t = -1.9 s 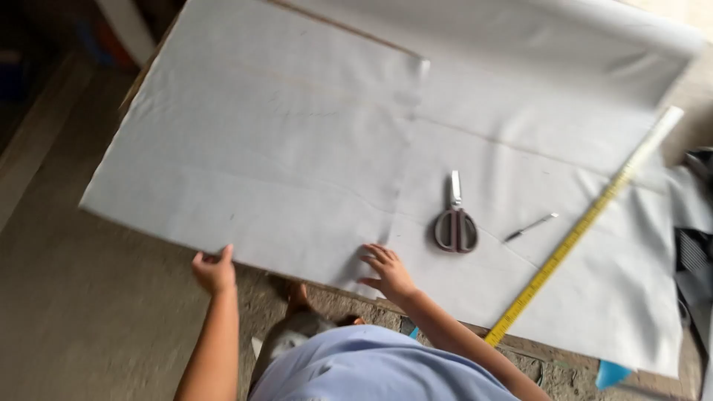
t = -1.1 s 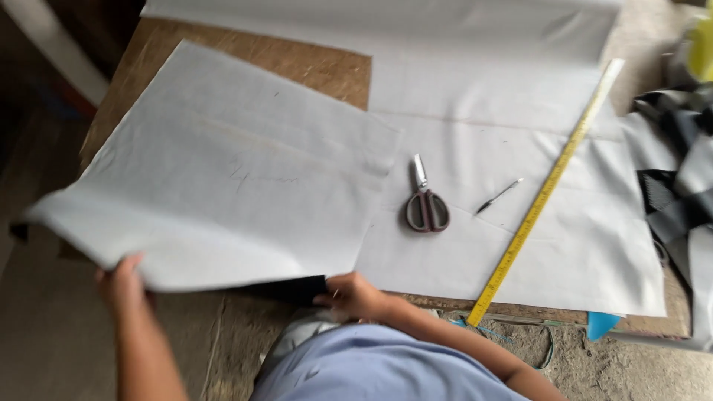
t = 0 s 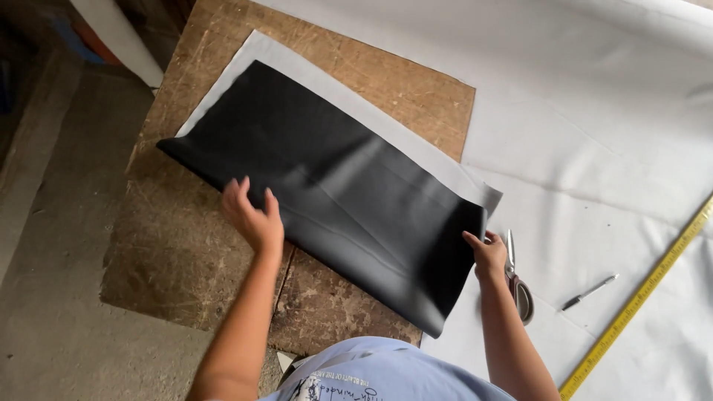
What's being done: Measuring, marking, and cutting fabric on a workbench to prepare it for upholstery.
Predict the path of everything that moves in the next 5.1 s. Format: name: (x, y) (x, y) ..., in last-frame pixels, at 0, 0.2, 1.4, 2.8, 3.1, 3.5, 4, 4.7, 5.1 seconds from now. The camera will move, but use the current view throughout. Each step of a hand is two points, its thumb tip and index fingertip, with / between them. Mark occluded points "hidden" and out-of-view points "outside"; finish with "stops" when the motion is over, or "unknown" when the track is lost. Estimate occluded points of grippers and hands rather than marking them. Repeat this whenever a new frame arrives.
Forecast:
black faux leather piece with white backing: (340, 189) (338, 187) (346, 165) (340, 167) (304, 209) (270, 201) (272, 216) (375, 239) (353, 241)
left hand: (267, 188)/(246, 177) (227, 136)/(195, 115) (191, 139)/(184, 140) (370, 259)/(353, 261) (274, 279)/(263, 280) (242, 346)/(248, 346) (277, 344)/(277, 348) (254, 326)/(241, 334) (202, 311)/(194, 315)
right hand: (461, 230)/(484, 230) (465, 230)/(478, 226) (482, 214)/(503, 214) (396, 307)/(390, 292) (400, 277)/(402, 262) (360, 205)/(368, 199) (324, 198)/(336, 191) (382, 296)/(384, 299) (463, 262)/(460, 269)

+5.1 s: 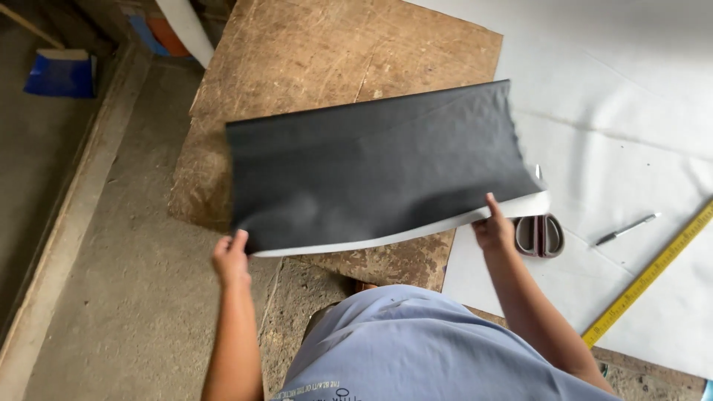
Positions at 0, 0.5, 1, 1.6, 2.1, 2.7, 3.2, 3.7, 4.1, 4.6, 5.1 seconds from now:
black faux leather piece with white backing: (379, 169) (353, 170) (352, 175) (346, 170) (355, 177) (349, 186) (348, 183) (341, 177) (336, 174) (336, 171) (341, 179)
scissors with maroon handles: (539, 225) (539, 225) (539, 225) (539, 225) (539, 225) (539, 225) (539, 225) (531, 212) (510, 327) (493, 305) (492, 299)
left hand: (243, 229)/(237, 234) (202, 220)/(208, 232) (214, 221)/(200, 218) (204, 192)/(194, 196) (204, 208)/(188, 211) (200, 221)/(185, 217) (198, 224)/(171, 231) (456, 283)/(473, 262) (460, 273)/(473, 253) (465, 269)/(467, 258) (474, 277)/(471, 275)
right hand: (487, 191)/(485, 204) (494, 194)/(517, 191) (489, 217)/(505, 210) (495, 227)/(504, 230) (490, 246)/(505, 232) (487, 262)/(500, 243) (490, 251)/(503, 247) (522, 242)/(539, 222) (491, 334)/(493, 320) (476, 292)/(475, 303) (476, 282)/(474, 296)

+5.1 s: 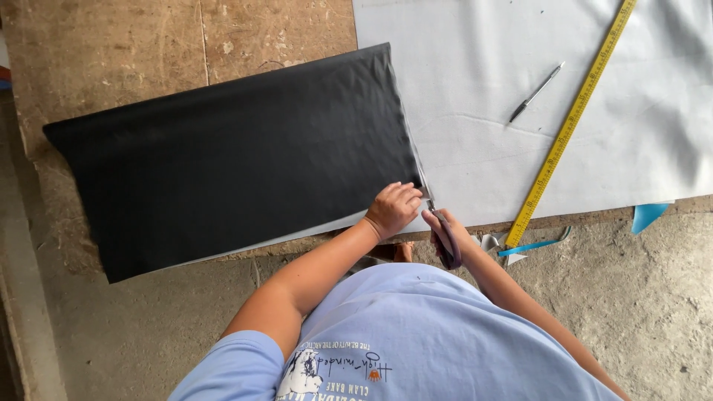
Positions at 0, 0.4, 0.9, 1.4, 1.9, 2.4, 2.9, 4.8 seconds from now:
black faux leather piece with white backing: (245, 162) (250, 166) (249, 171) (256, 173) (261, 175) (262, 179) (264, 180) (393, 82)
scissors with maroon handles: (438, 223) (437, 214) (437, 207) (438, 194) (449, 213) (442, 203) (441, 191) (464, 164)
left hand: (420, 204)/(417, 203) (421, 209)/(419, 210) (425, 221)/(423, 217) (430, 228)/(426, 227) (432, 230)/(430, 228) (433, 237)/(432, 237) (432, 240)/(432, 240) (359, 121)/(360, 123)
right hand: (421, 211)/(426, 222) (419, 200)/(427, 213) (420, 192)/(425, 205) (429, 176)/(434, 189) (434, 203)/(439, 216) (432, 186)/(435, 200) (426, 173)/(432, 189) (423, 180)/(468, 84)

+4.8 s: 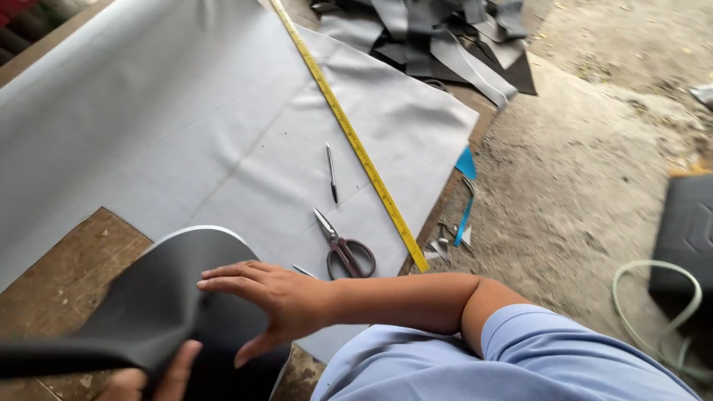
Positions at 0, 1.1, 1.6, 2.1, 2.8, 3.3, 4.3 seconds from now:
black ballpoint pen: (331, 174) (331, 174) (331, 174) (284, 156) (286, 145) (291, 134) (296, 98)
long yellow ruler: (348, 131) (328, 101) (337, 40) stops
left hand: (180, 362)/(179, 364) (289, 313)/(266, 324) (293, 317)/(272, 327) (291, 314)/(270, 324) stops
right hand: (246, 364)/(204, 285) (349, 141)/(353, 115) (346, 143)/(330, 136) (287, 169)/(282, 167) (285, 155)/(284, 161) (290, 145)/(290, 152) (295, 107)/(294, 114)

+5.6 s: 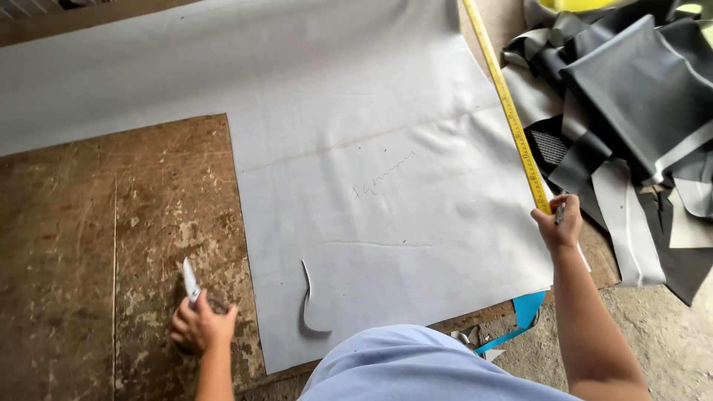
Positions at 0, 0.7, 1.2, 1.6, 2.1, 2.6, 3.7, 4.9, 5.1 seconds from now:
scissors with maroon handles: (196, 299) (193, 320) stops
black ballpoint pen: (559, 213) (469, 266) (488, 258) (487, 240) (497, 234) (595, 237) (567, 197) (507, 112) (533, 126)
long yellow ruler: (508, 109) (487, 241) (409, 264) (413, 266) (436, 257) (467, 245) (442, 191) (416, 94) (417, 116)
left hand: (238, 305)/(209, 290) (358, 284)/(348, 276) (275, 289)/(269, 281) (261, 302)/(254, 296) (264, 299)/(245, 292) (260, 299)/(236, 294) (254, 243)/(245, 238) (236, 177)/(223, 171) (236, 174)/(225, 168)
right hand: (536, 210)/(554, 202) (446, 254)/(461, 255) (468, 255)/(472, 254) (486, 243)/(477, 246) (485, 235)/(486, 235) (569, 221)/(561, 229) (544, 193)/(544, 182) (495, 103)/(495, 99) (513, 117)/(511, 113)

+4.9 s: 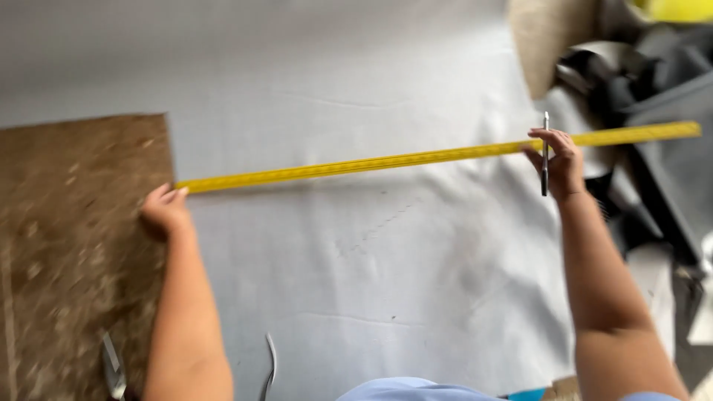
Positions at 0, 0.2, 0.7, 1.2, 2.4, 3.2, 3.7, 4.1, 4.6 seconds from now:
black ballpoint pen: (545, 154) (574, 180) (569, 155) (503, 182) outside (579, 316) (457, 42) (518, 156) (543, 390)
long yellow ruler: (440, 157) (424, 153) (427, 150) (443, 167) (476, 301) (470, 250) (460, 183) (467, 198) (491, 223)
left hand: (186, 190)/(169, 181) (185, 191)/(169, 182) (184, 188)/(173, 181) (300, 321)/(278, 302) (450, 267)/(447, 240) (476, 264)/(470, 218) (483, 263)/(473, 223) (485, 259)/(476, 217) (497, 256)/(487, 206)
right hand: (533, 143)/(534, 137) (552, 167)/(550, 159) (548, 152)/(541, 156) (482, 175)/(498, 167) outside (560, 286)/(573, 282) (439, 42)/(437, 49) (510, 148)/(509, 141) (524, 372)/(536, 375)

